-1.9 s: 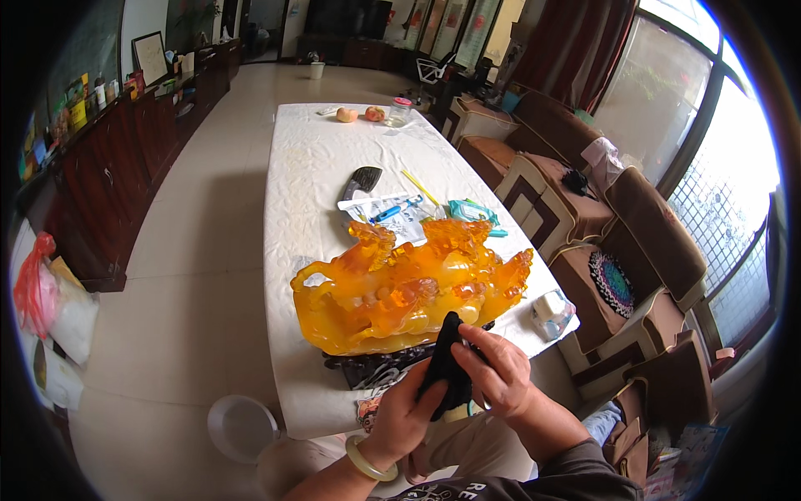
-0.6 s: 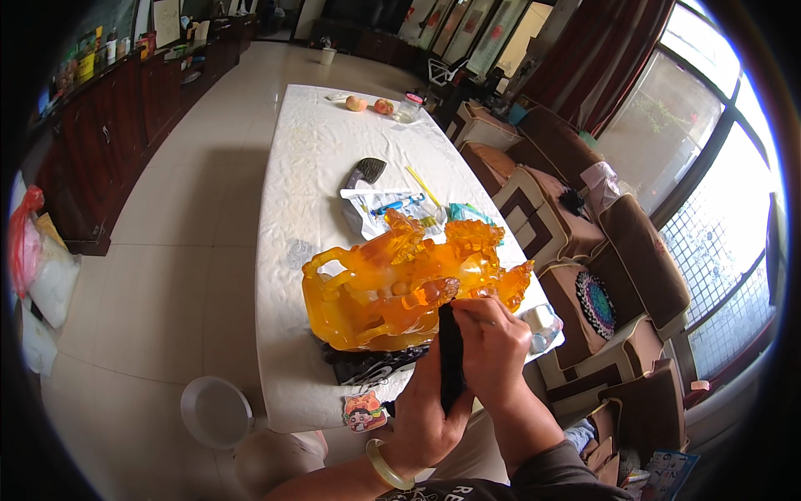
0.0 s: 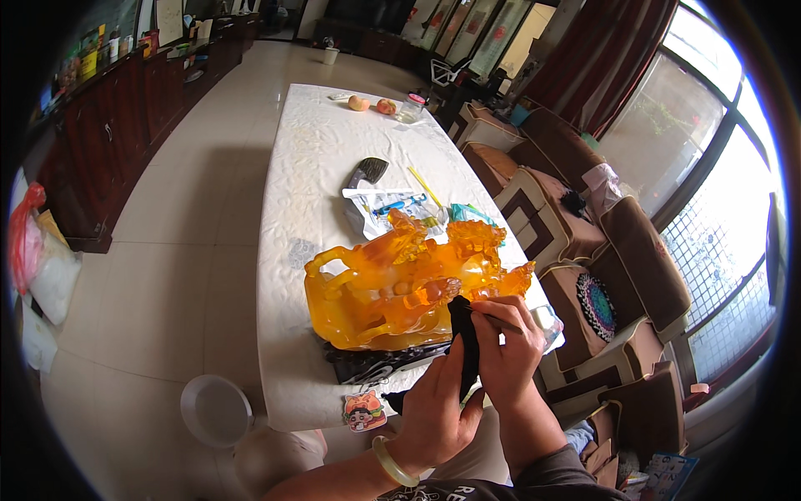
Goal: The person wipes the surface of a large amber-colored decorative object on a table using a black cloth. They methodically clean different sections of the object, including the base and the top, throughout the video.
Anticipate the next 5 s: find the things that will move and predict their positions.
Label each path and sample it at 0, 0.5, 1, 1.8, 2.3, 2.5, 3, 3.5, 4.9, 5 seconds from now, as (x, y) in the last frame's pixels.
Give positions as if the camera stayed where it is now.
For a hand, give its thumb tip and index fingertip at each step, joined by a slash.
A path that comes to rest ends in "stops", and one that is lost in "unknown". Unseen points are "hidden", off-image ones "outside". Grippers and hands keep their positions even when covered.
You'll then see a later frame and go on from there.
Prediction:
black cloth: (464, 343) (451, 356) (456, 347) (466, 348) (445, 344) (434, 351) (440, 352) (439, 349) (451, 364) (451, 360)
thin metal tweezers: (498, 322) (496, 322) (493, 321) (490, 373) hidden hidden hidden hidden (484, 390) (482, 393)
left hand: (481, 390)/(461, 335) (474, 387)/(447, 333) (473, 386)/(451, 333) (468, 392)/(468, 345) (449, 374)/(445, 338) (443, 372)/(441, 346) (443, 379)/(440, 334) (446, 373)/(444, 333) (452, 396)/(456, 362) (454, 393)/(456, 358)
right hand: (475, 315)/(476, 306) (458, 315)/(454, 312) (468, 311)/(468, 307) (472, 344)/(476, 332) (450, 333)/(452, 305) (447, 329)/(448, 303) (444, 338)/(444, 315) (448, 336)/(447, 308) (452, 366)/(461, 345) (457, 365)/(460, 345)

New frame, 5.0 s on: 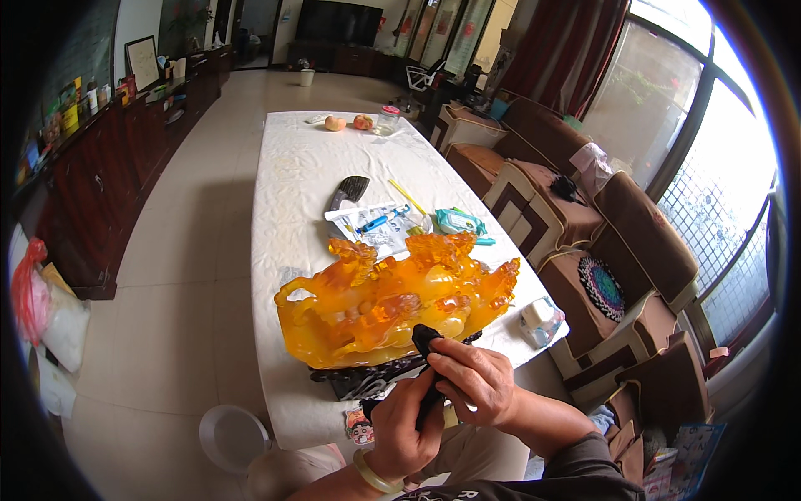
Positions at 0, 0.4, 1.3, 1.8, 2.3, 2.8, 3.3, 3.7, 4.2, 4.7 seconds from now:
black cloth: (429, 369) (444, 350) (439, 345) (439, 343) (441, 338) (445, 336) (444, 335) (445, 335) (445, 343) (442, 346)
thin metal tweezers: (463, 400) hidden hidden (452, 306) (451, 300) (451, 298) (448, 297) (450, 301) (452, 306) (454, 311)
left hand: (438, 401)/(434, 367) (451, 389)/(438, 346) (454, 382)/(433, 335) (450, 382)/(430, 334) (457, 377)/(430, 332) stops
right hand: (437, 373)/(433, 355) (449, 333)/(452, 323) (433, 305)/(439, 303) (433, 306)/(437, 304) (434, 302)/(441, 299) (433, 304)/(444, 300) (438, 308)/(439, 303) (439, 308)/(442, 303) (436, 317)/(438, 313) (431, 312)/(435, 308)

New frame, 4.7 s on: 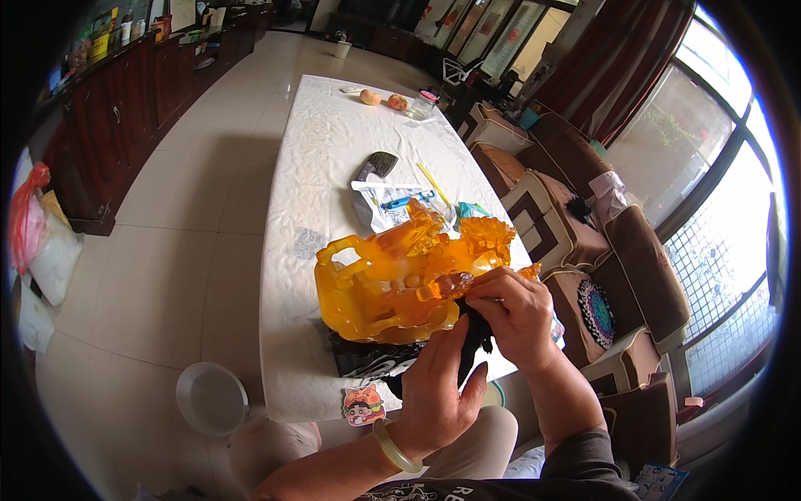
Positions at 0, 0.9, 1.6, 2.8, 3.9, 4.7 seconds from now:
black cloth: (474, 334) (482, 329) (475, 329) (476, 323) stops
right hand: (470, 298)/(476, 295) (483, 296)/(488, 292) (483, 321)/(491, 314) (485, 326)/(493, 317) (483, 304)/(488, 303) (486, 299)/(489, 300)

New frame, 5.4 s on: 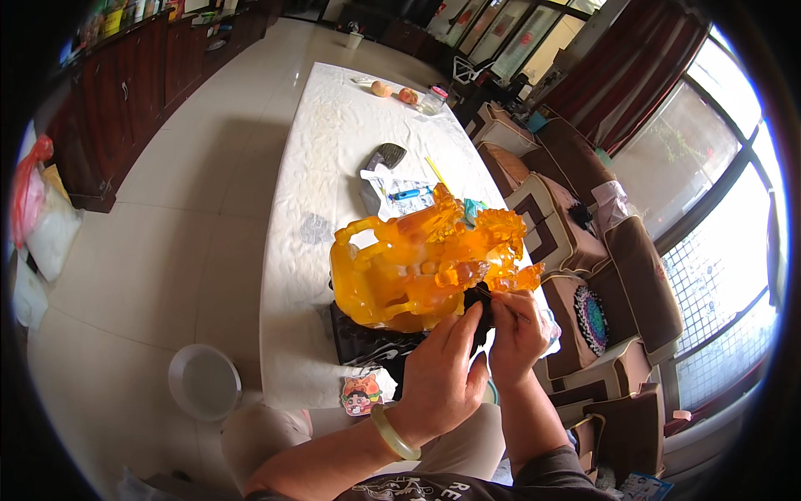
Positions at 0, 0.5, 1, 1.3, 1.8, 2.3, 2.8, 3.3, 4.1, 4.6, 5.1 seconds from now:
black cloth: (481, 311) (478, 307) (462, 328) (454, 328) (446, 337) (457, 328) (447, 316) (448, 308) (455, 322) (448, 315) (480, 322)
thin metal tweezers: hidden hidden (485, 325) (474, 334) (475, 333) (477, 331) (459, 321) (458, 308) (469, 314) (457, 307) (496, 309)
left hand: (477, 356)/(477, 305) (472, 356)/(481, 312) (463, 359)/(464, 317) (455, 357)/(455, 320) (442, 369)/(442, 337) (435, 373)/(449, 341) (435, 371)/(432, 335) (442, 365)/(423, 319) (437, 372)/(440, 342) (438, 364)/(433, 332) (457, 370)/(463, 336)
right hand: (492, 300)/(496, 296) (487, 311)/(492, 302) (467, 315)/(481, 306) (457, 321)/(474, 315) (455, 344)/(473, 338) (468, 370)/(487, 342) (450, 366)/(470, 344) (451, 350)/(469, 337) (462, 361)/(479, 343) (450, 353)/(466, 340) (486, 352)/(500, 337)

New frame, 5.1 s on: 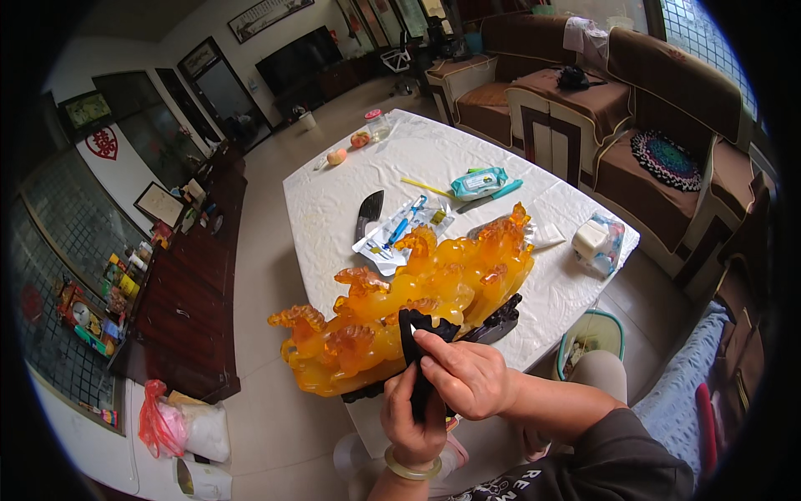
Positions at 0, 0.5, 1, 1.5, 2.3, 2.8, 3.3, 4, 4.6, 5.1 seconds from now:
black cloth: (419, 347) (411, 335) (416, 336) (430, 356) (390, 310) (395, 300) (396, 294) (399, 323) (516, 342) (524, 297)
thin metal tweezers: (416, 334) hidden hidden hidden hidden hidden hidden hidden (531, 326) (554, 265)
left hand: (438, 389)/(415, 364) (433, 373)/(408, 344) (437, 374)/(415, 348) (440, 395)/(429, 375) (409, 360)/(381, 330) (381, 359)/(365, 327) (382, 355)/(368, 323) (393, 381)/(381, 349) (510, 383)/(507, 356) (532, 341)/(529, 311)
right hand: (431, 373)/(431, 356) (421, 354)/(420, 337) (426, 358)/(425, 340) (442, 386)/(439, 369) (395, 345)/(395, 325) (375, 344)/(378, 323) (379, 338)/(380, 317) (405, 367)/(403, 339) (532, 341)/(540, 332) (557, 265)/(553, 261)

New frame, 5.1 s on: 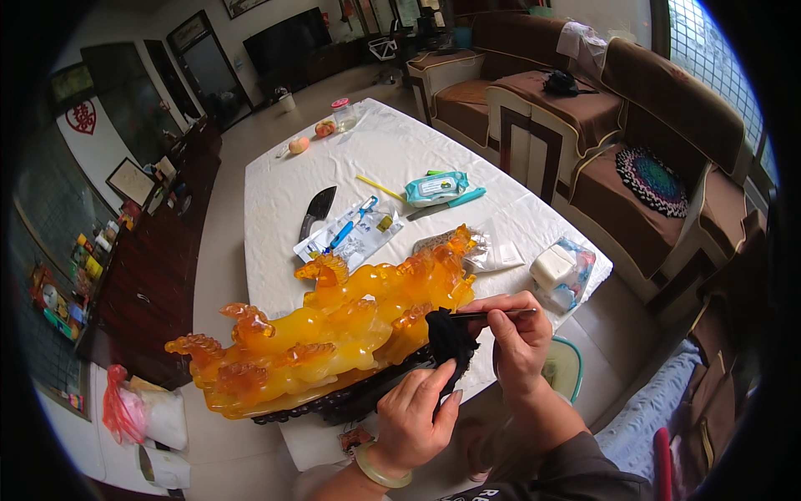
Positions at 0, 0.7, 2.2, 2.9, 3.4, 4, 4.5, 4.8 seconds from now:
black cloth: (448, 346) (437, 337) (437, 334) (443, 331) (441, 346) (429, 341) (440, 344) (434, 352)
thin metal tweezers: (491, 313) (477, 328) (475, 323) (472, 305) (474, 342) (455, 343) (466, 340) (447, 357)
left hand: (454, 393)/(452, 363) (449, 386)/(445, 357) (449, 392)/(441, 358) (447, 390)/(437, 353) (449, 394)/(448, 367) (440, 389)/(436, 361) (440, 391)/(438, 363) (438, 394)/(436, 374)
right hand: (494, 313)/(490, 308) (467, 327)/(469, 321) (462, 321)/(462, 320) (462, 303)/(464, 301) (462, 340)/(470, 336) (449, 345)/(453, 341) (464, 344)/(470, 342) (452, 369)/(457, 363)

